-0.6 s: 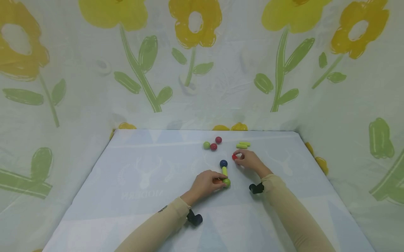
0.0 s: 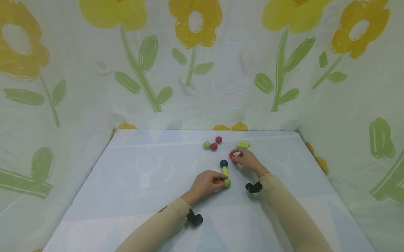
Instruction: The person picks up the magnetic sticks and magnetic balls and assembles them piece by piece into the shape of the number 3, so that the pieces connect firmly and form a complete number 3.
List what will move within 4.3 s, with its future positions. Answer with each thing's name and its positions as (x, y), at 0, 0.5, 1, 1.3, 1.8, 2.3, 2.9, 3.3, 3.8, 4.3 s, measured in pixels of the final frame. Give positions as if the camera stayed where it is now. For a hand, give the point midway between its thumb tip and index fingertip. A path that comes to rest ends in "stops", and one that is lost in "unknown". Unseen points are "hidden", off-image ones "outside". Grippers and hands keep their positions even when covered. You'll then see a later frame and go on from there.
red magnetic stick: (232, 155) (227, 155) (224, 154) stops
right hand: (231, 157) (226, 154) (223, 153) (222, 153) (222, 153) (222, 153) (220, 148) (215, 146) (213, 148) (217, 147)

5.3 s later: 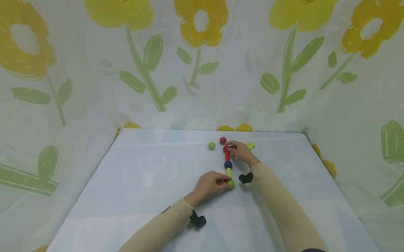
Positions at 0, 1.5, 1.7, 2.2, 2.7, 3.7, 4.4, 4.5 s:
yellow-green magnetic stick: (249, 148) hidden hidden (247, 146) (247, 148) (244, 155) (240, 149) (237, 148)
right hand: (225, 148) (235, 149) (241, 148) (248, 147) (247, 150) (244, 157) (238, 151) (235, 149)

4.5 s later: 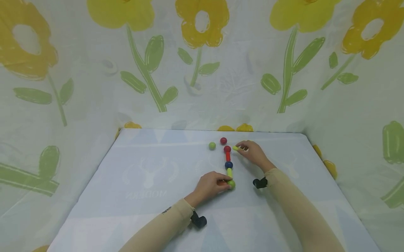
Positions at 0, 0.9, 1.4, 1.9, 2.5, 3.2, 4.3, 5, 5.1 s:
yellow-green magnetic stick: (238, 148) (219, 144) (218, 148) stops
left hand: (231, 185) (231, 185) (231, 185) (231, 185) (231, 185) (231, 185) (204, 156) (206, 148) (207, 147)
right hand: (236, 150) (217, 145) (217, 148) (218, 149) (223, 147) stops

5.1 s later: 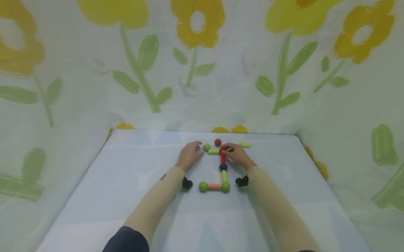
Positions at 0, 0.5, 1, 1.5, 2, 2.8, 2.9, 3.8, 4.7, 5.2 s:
yellow-green magnetic stick: (244, 145) (244, 145) (244, 145) (244, 145) (244, 145) (244, 145) (244, 145) (245, 145) (240, 158) (239, 162)
right hand: (220, 151) (220, 150) (221, 150) (221, 150) (222, 150) (222, 150) (222, 150) (244, 146) (241, 159) (239, 164)

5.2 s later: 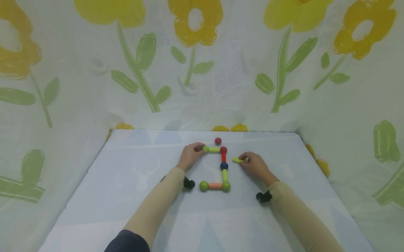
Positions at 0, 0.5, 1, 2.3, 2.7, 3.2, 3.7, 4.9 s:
yellow-green magnetic stick: (239, 161) (230, 156) (217, 158) (215, 166) stops
right hand: (239, 162) (230, 159) (217, 161) (214, 166) (214, 167) (214, 167) (214, 166) (219, 154)

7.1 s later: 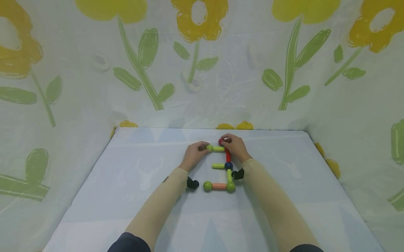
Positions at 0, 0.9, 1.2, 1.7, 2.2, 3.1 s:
red magnetic ball: (222, 141) (222, 141) (221, 142) (218, 146) (214, 153) (209, 163)
right hand: (221, 141) (221, 141) (220, 142) (217, 146) (213, 154) (207, 163)

